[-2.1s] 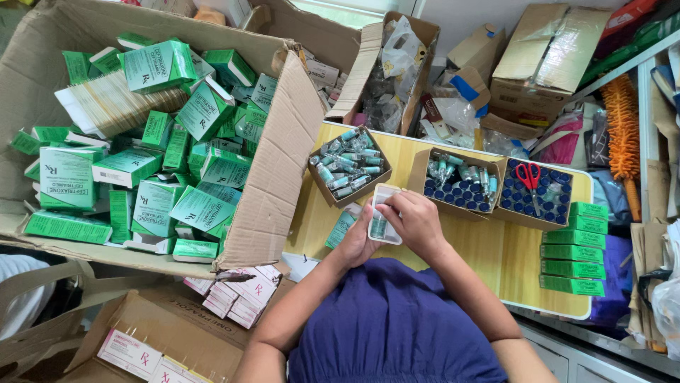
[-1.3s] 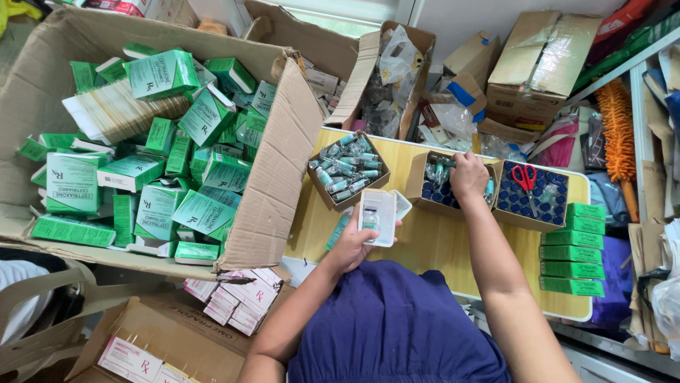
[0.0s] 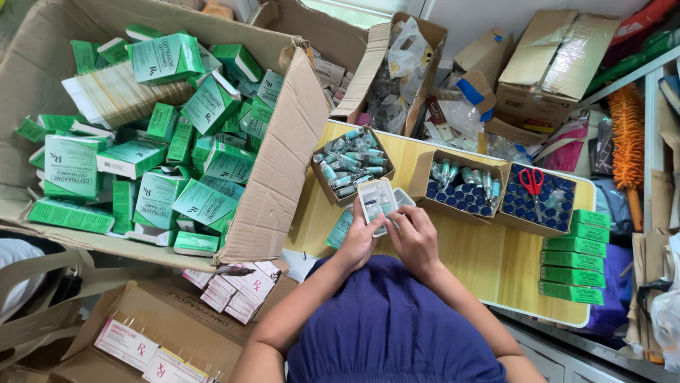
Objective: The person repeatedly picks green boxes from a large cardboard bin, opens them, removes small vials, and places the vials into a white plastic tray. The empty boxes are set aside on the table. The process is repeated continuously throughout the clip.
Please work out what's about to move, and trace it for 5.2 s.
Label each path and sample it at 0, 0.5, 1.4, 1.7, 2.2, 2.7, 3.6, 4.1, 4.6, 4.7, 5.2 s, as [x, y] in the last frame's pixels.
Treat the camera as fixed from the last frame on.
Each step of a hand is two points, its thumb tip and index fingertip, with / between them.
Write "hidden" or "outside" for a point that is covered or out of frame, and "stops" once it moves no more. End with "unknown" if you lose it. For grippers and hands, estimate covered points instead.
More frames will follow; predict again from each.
white plastic tray: [378, 204] [323, 205] [231, 241] [136, 231] [107, 177] [120, 173] [131, 167] stops
blue-capped glass vial: [374, 211] [319, 211] [227, 250] [133, 241] [104, 187] [115, 182] [127, 178] stops
teal-labelled glass ampoule: [387, 209] [332, 205] [243, 235] [148, 223] [118, 173] [129, 169] [136, 164] stops
stack of white plastic trays: [404, 200] [387, 208] [390, 191] stops
left hand: [381, 216]/[370, 190] [338, 215]/[325, 193] [249, 247]/[222, 218] [154, 233]/[124, 210] [122, 181]/[95, 159] [132, 178]/[110, 156] [143, 174]/[113, 155] stops
right hand: [387, 221]/[392, 212] [389, 212]/[391, 205] [279, 160]/[268, 145] [217, 128]/[205, 123] [285, 168]/[279, 167] [284, 153]/[287, 152] [312, 151]/[301, 142] [320, 156]/[303, 138] [307, 145]/[302, 138] [300, 142]/[300, 136] [302, 142]/[305, 141]

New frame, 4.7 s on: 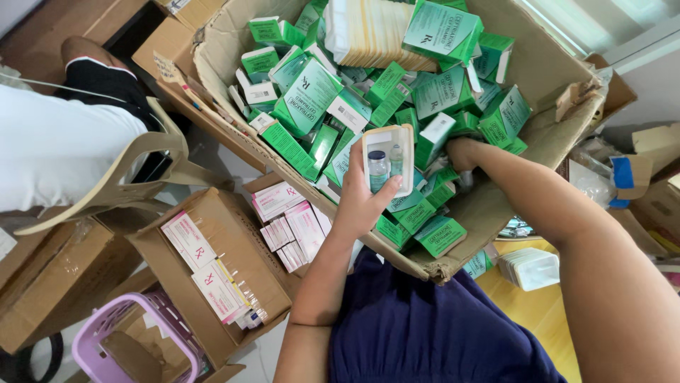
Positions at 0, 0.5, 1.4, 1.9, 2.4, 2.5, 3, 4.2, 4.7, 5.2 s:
white plastic tray: [388, 162] [386, 164] [381, 161] [486, 275] [521, 305] [522, 307] [532, 332] [554, 349] [537, 340] [556, 329]
blue-capped glass vial: [378, 170] [375, 174] [371, 170] [474, 274] [512, 305] [513, 308] [523, 332] hidden hidden hidden
teal-labelled glass ampoule: [396, 162] [393, 165] [391, 166] [499, 282] [529, 312] [529, 314] [539, 337] [544, 340] [526, 331] [548, 313]
folded paper leaflet: hidden hidden hidden [508, 283] [501, 320] [499, 310] [570, 350] [547, 354] [530, 344] [545, 327]
green medicine box: [479, 262] [479, 262] [479, 262] [479, 262] [479, 262] [479, 262] [479, 262] [478, 283] [459, 280] [523, 342]
left hand: [398, 179]/[375, 136] [396, 182]/[374, 138] [394, 180]/[372, 136] [491, 298]/[496, 248] [524, 326]/[527, 287] [525, 326]/[527, 290] [541, 347]/[535, 310] [473, 300]/[470, 269] [437, 293]/[458, 281] [497, 348]/[525, 358]
right hand: [457, 169]/[457, 161] [461, 172]/[461, 169] [458, 155]/[442, 155] [515, 276]/[505, 260] [512, 320]/[512, 309] [510, 314]/[511, 305] [576, 361]/[577, 355] [561, 353]/[566, 345] [544, 343]/[549, 335] [564, 329]/[572, 325]

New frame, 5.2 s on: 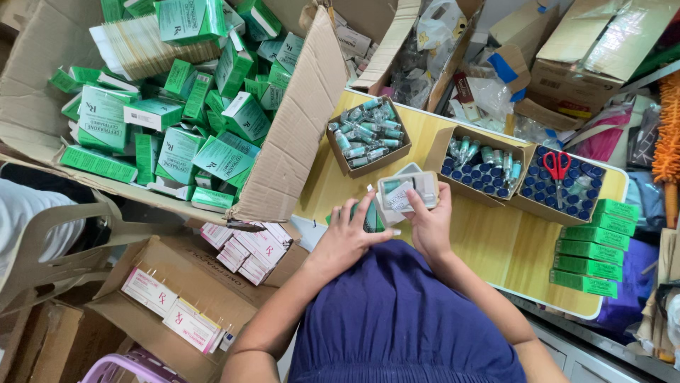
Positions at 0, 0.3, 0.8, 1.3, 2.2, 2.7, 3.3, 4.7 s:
green medicine box: [363, 216] [365, 211] [362, 205] [375, 209] [427, 226] [494, 230] [525, 264] [585, 289]
left hand: [368, 238]/[392, 233] [377, 230]/[395, 226] [375, 220]/[395, 215] [380, 230]/[402, 218] [421, 248]/[441, 198] [475, 261]/[501, 209] [485, 259]/[509, 215] [462, 233]/[474, 199]
right hand: [411, 190]/[423, 185] [409, 193]/[424, 189] [398, 203]/[421, 185] [418, 207]/[407, 193] [445, 224]/[446, 207] [498, 244]/[526, 222] [511, 260]/[543, 258] [545, 250]/[568, 243]

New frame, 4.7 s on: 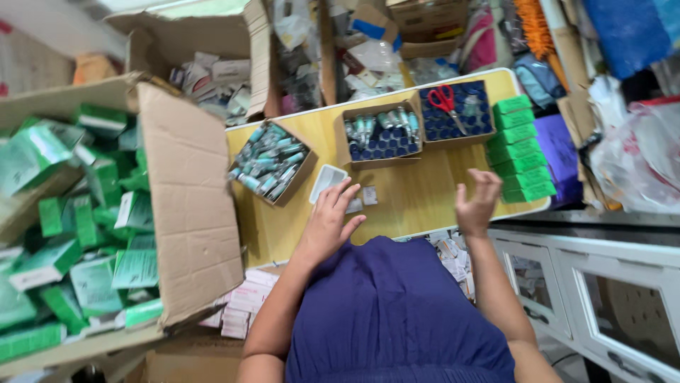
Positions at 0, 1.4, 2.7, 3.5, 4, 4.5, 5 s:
green medicine box: hidden hidden [214, 252] [235, 239] stops
white plastic tray: hidden hidden hidden hidden [309, 191] [301, 201] [275, 214]
left hand: [363, 219]/[356, 185] [32, 306]/[5, 297] [267, 226]/[214, 220] [307, 230]/[287, 205] [322, 213]/[290, 186] [321, 212]/[289, 177] [255, 210]/[277, 188]
right hand: [461, 186]/[473, 171] [120, 216]/[100, 212] [289, 250]/[282, 224] [306, 213]/[311, 211] [303, 207]/[309, 208] [313, 192]/[314, 199] [377, 143]/[369, 139]

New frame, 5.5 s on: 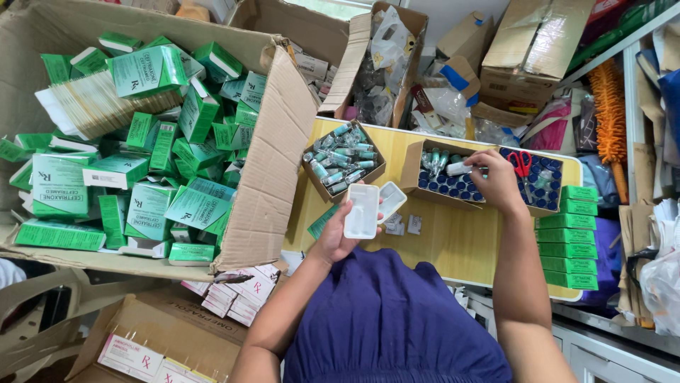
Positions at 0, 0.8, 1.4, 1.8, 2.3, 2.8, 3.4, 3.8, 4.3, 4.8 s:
white plastic tray: [361, 211] [376, 213] [364, 215] [337, 211] [298, 222] [301, 225] [305, 222] [314, 215] [349, 197] [373, 202]
blue-capped glass vial: [459, 168] [368, 223] [357, 218] [330, 219] [292, 231] [296, 234] [299, 231] [308, 224] [343, 209] [364, 212]
teal-labelled glass ampoule: hidden hidden hidden hidden hidden hidden [354, 133] [360, 154] [354, 201] [378, 201]
left hand: [349, 200]/[364, 184] [358, 192]/[386, 199] [349, 193]/[376, 199] [315, 200]/[346, 195] [272, 213]/[303, 200] [276, 216]/[307, 203] [280, 211]/[312, 200] [291, 202]/[320, 191] [323, 187]/[352, 178] [348, 189]/[379, 186]
right hand: [471, 169]/[466, 163] [364, 212]/[376, 204] [355, 231]/[365, 204] [350, 180]/[356, 176] [350, 142]/[355, 134] [362, 129]/[351, 121] [354, 141]/[350, 130] [375, 160]/[378, 151] [366, 224]/[354, 216] [384, 231]/[370, 218]

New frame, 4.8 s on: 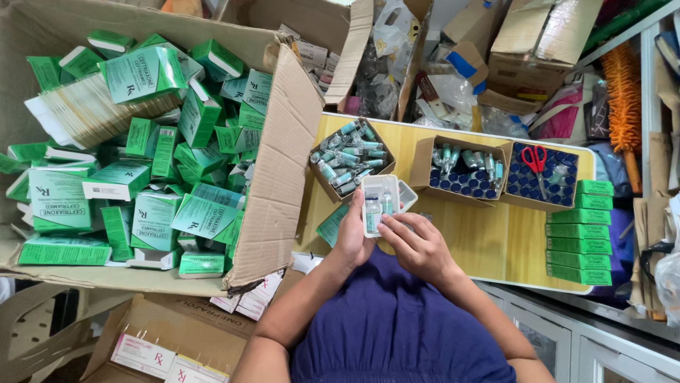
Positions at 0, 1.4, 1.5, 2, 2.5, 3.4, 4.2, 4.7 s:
green medicine box: [333, 226] [333, 226] [333, 226] [352, 216] [339, 230] [356, 224] [357, 232] [340, 234]
white plastic tray: [381, 205] [395, 225] [397, 232] [425, 220] [374, 224] [394, 193] [385, 208] [378, 221]
blue-capped glass vial: [372, 215] [382, 235] [388, 235] [423, 231] [372, 235] [383, 203] [378, 218] hidden
teal-labelled glass ampoule: [388, 205] [395, 239] [398, 236] [412, 219] [364, 221] [383, 187] hidden hidden
folded paper leaflet: hidden [391, 222] [393, 232] [427, 216] [377, 217] [399, 191] [384, 207] [376, 224]
left hand: [355, 191]/[387, 188] [378, 207]/[385, 196] [386, 211]/[388, 199] [350, 238]/[352, 207] [355, 250]/[351, 231] [362, 242]/[373, 230] [364, 242]/[377, 232] [350, 251]/[359, 218]
right hand: [395, 236]/[380, 224] [396, 223]/[404, 196] [397, 228]/[401, 209] [432, 214]/[431, 197] [386, 215]/[377, 204] [408, 188]/[408, 172] [393, 201]/[394, 188] [381, 221]/[380, 202]

